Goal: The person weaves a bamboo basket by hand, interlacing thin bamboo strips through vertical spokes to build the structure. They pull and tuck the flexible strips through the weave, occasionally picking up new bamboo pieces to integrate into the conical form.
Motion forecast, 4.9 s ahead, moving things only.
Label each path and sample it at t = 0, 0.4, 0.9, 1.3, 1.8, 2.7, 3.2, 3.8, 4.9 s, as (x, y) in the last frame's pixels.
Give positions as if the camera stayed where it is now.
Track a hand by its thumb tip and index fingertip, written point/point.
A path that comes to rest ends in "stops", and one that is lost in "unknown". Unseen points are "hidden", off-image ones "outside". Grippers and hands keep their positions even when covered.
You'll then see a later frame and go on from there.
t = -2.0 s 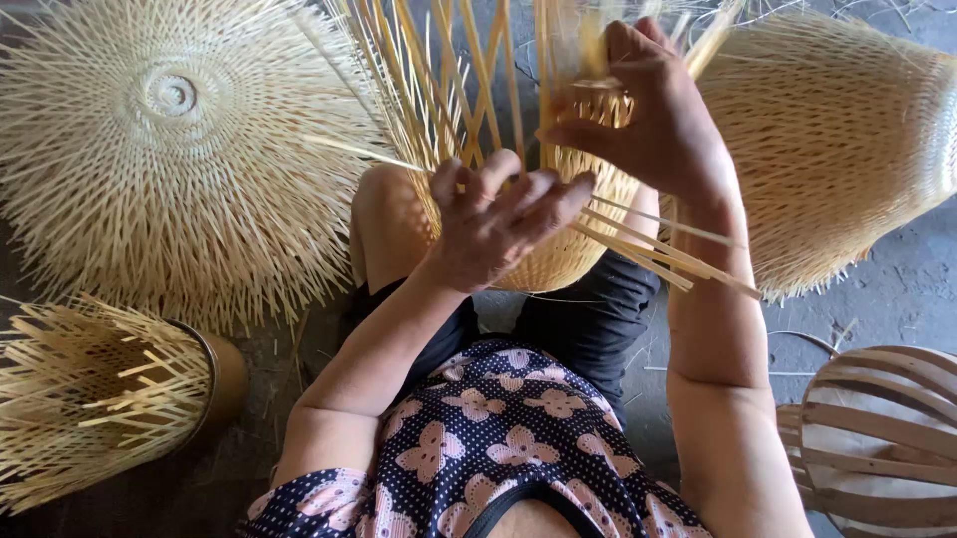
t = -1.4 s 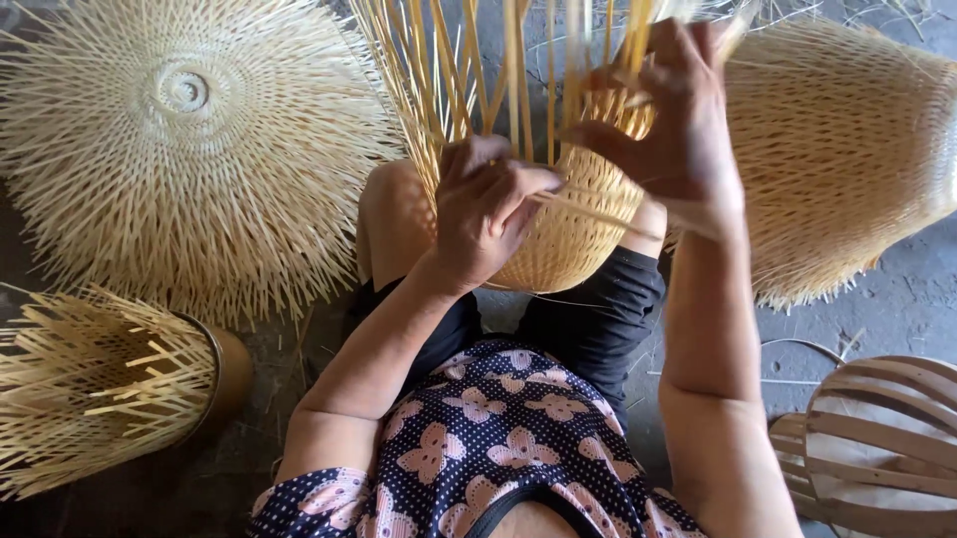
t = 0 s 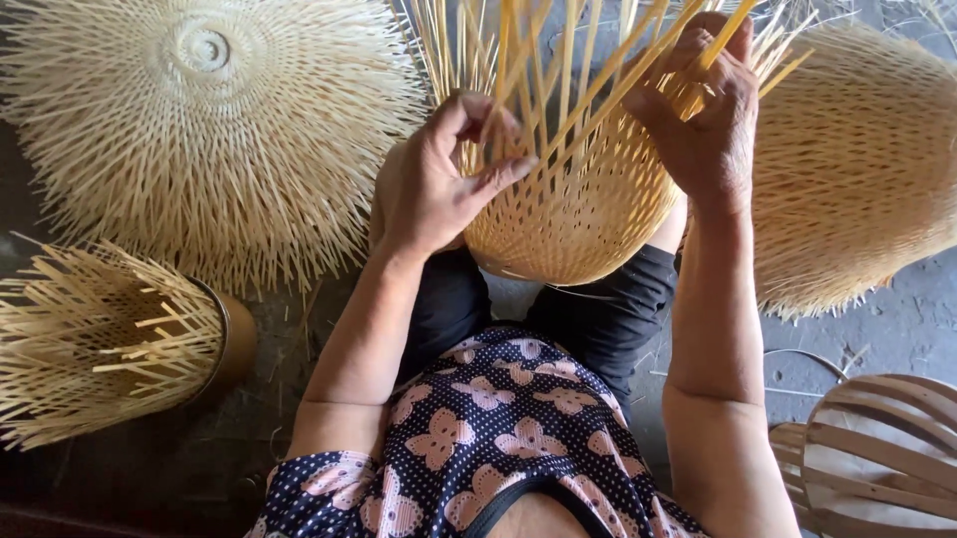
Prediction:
left hand: (529, 158)/(506, 129) (528, 159)/(501, 135) (526, 182)/(512, 163) (565, 185)/(552, 143) (560, 183)/(566, 182) (572, 162)/(561, 146) (597, 193)/(584, 190) (584, 179)/(558, 156) (580, 190)/(569, 136)
right hand: (632, 98)/(649, 86) (645, 88)/(666, 80) (646, 87)/(666, 80) (630, 86)/(650, 85) (580, 155)/(608, 86) (673, 43)/(670, 9) (594, 124)/(616, 86) (613, 152)/(639, 135) (638, 113)/(680, 45)

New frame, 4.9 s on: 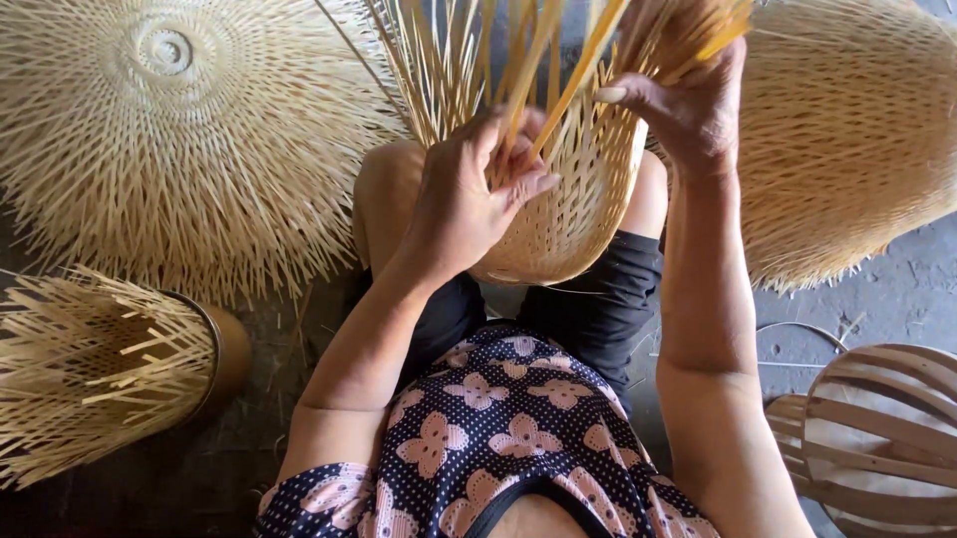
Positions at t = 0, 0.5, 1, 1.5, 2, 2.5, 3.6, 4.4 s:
left hand: (553, 182)/(537, 127) (545, 172)/(545, 177) (557, 185)/(561, 185) (553, 172)/(547, 161) (563, 177)/(556, 177) (552, 168)/(530, 154) (558, 172)/(524, 146) (493, 134)/(484, 115)
right hand: (608, 97)/(646, 24) (570, 130)/(593, 95) (555, 144)/(585, 126) (589, 112)/(597, 116) (543, 123)/(571, 97) (579, 126)/(593, 124) (559, 145)/(580, 123) (597, 106)/(606, 96)

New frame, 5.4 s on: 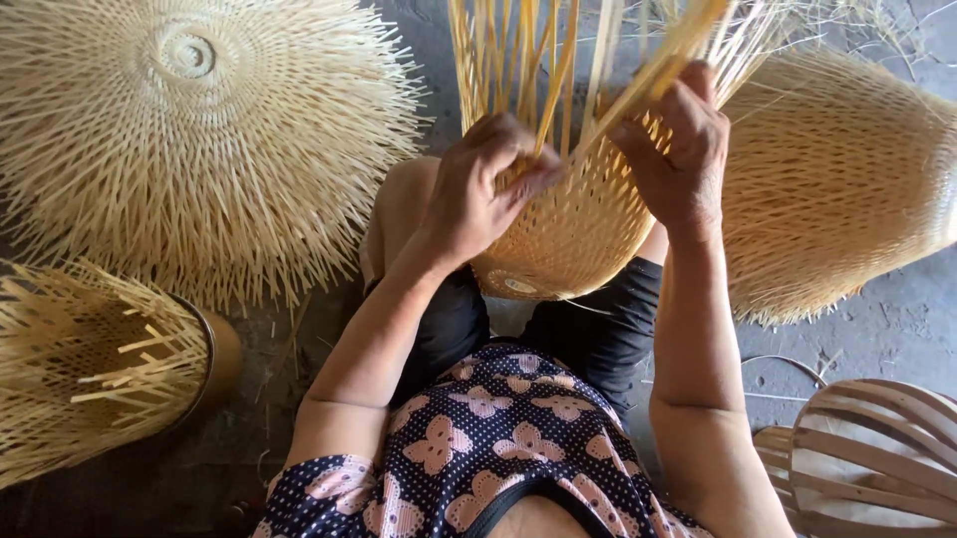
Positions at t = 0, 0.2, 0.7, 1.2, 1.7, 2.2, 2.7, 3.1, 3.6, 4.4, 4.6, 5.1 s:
left hand: (558, 169)/(543, 163) (553, 180)/(558, 179) (569, 180)/(555, 170) (557, 179)/(554, 177) (559, 186)/(557, 184) (554, 178)/(531, 155) (556, 151)/(561, 105) (568, 135)/(564, 107) (537, 171)/(531, 175) (541, 182)/(527, 168) (537, 160)/(534, 137) (555, 138)/(560, 96)
right hand: (613, 116)/(618, 98) (589, 135)/(607, 116) (581, 187)/(601, 164) (565, 142)/(606, 103) (574, 142)/(597, 129) (555, 168)/(577, 146) (588, 122)/(599, 116) (595, 128)/(600, 124) (547, 140)/(571, 113) (557, 145)/(570, 130) (566, 121)/(583, 109) (572, 136)/(590, 116)

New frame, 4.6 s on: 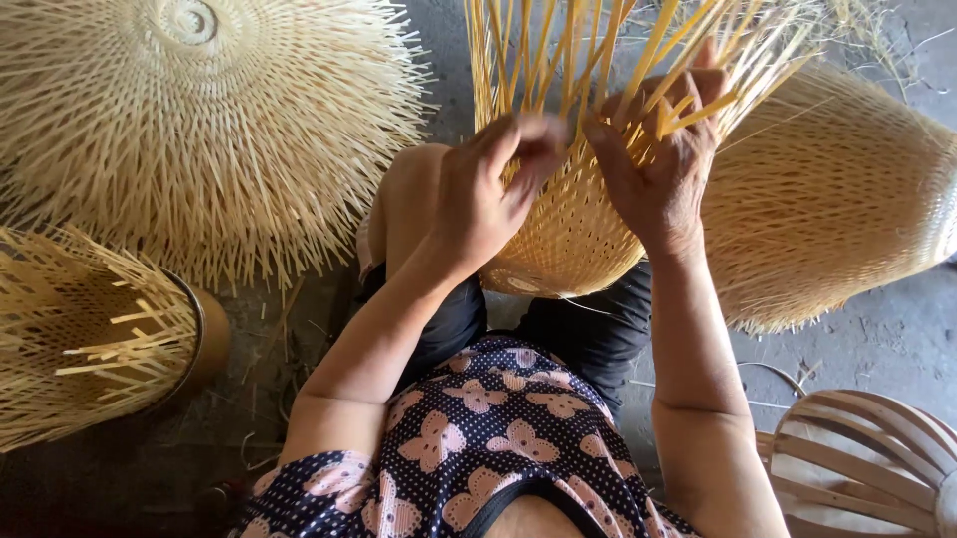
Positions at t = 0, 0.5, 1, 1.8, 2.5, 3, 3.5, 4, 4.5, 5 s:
partly woven bamboo basket with long loose strips: (571, 188) (572, 190) (575, 187) (585, 180) (591, 179) (584, 186) (581, 180) (580, 183) (596, 180) (602, 178)
left hand: (555, 155)/(556, 131) (576, 132)/(586, 89) (579, 129)/(578, 133) (598, 107)/(622, 85) (601, 108)/(632, 106) (601, 130)/(615, 102) (605, 137)/(606, 135) (602, 136)/(634, 118) (592, 131)/(625, 128) (617, 150)/(625, 78)
right hand: (587, 115)/(606, 105) (593, 132)/(612, 112) (607, 129)/(628, 114) (632, 122)/(646, 114) (628, 117)/(657, 101) (592, 142)/(624, 124) (604, 130)/(626, 135) (609, 130)/(627, 130) (681, 114)/(710, 83) (648, 116)/(665, 99)

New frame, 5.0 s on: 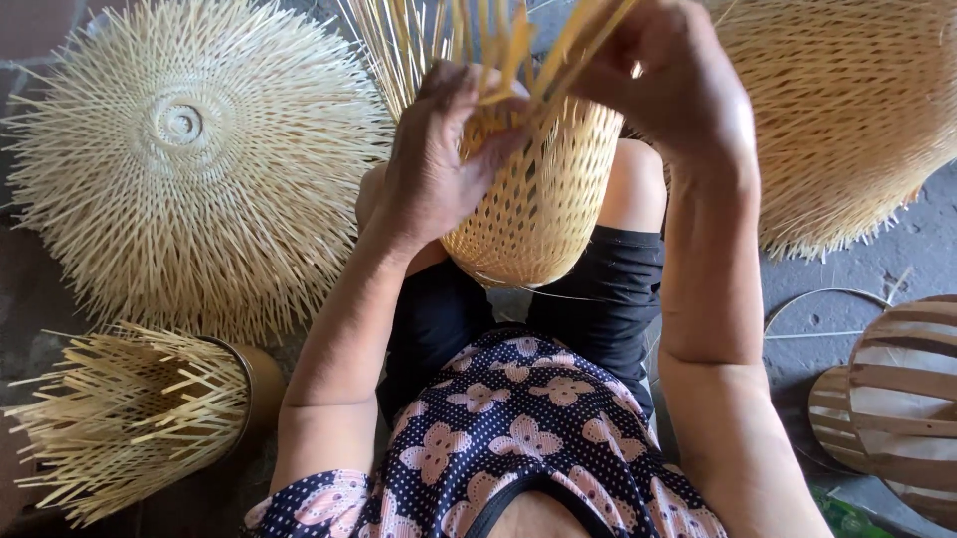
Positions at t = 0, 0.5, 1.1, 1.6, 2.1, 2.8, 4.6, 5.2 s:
partly woven bamboo basket with long loose strips: (526, 164) (534, 165) (518, 176) (520, 171) (526, 168) (524, 176) (514, 181) (529, 174)
left hand: (531, 133)/(498, 66) (535, 132)/(534, 117) (535, 124)/(520, 109) (525, 123)/(520, 122) (517, 123)/(503, 119) (514, 126)/(510, 107) (481, 212)/(496, 204) (493, 209)/(533, 188)
right hand: (558, 87)/(572, 63) (542, 73)/(562, 60) (553, 98)/(571, 85) (524, 101)/(541, 75) (528, 74)/(546, 69) (522, 94)/(537, 58) (559, 71)/(558, 64) (531, 84)/(557, 79)

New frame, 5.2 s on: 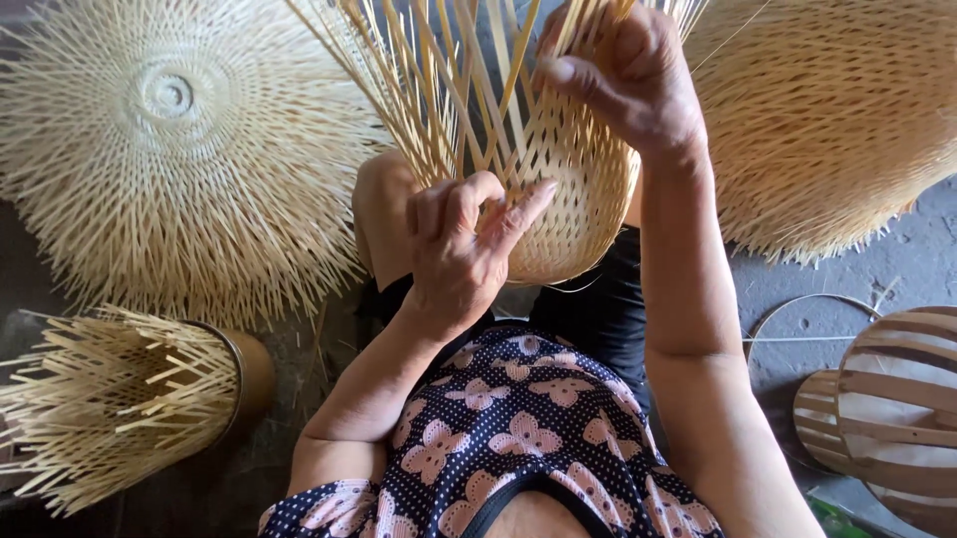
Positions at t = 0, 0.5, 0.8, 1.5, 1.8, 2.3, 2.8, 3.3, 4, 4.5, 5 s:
left hand: (500, 200)/(547, 181) (484, 169)/(494, 149) (456, 124)/(436, 97) (509, 158)/(480, 144) (526, 164)/(492, 153) (526, 160)/(494, 154) (517, 180)/(499, 166) (526, 179)/(520, 174) (535, 185)/(532, 183) (534, 183)/(522, 177) (539, 187)/(523, 172)
right hand: (550, 69)/(577, 67) (547, 74)/(551, 66) (603, 82)/(617, 65) (602, 58)/(607, 60) (587, 73)/(605, 79) (591, 87)/(616, 83) (592, 67)/(582, 45) (550, 112)/(588, 74) (529, 122)/(577, 91) (545, 148)/(571, 117) (571, 88)/(612, 61)

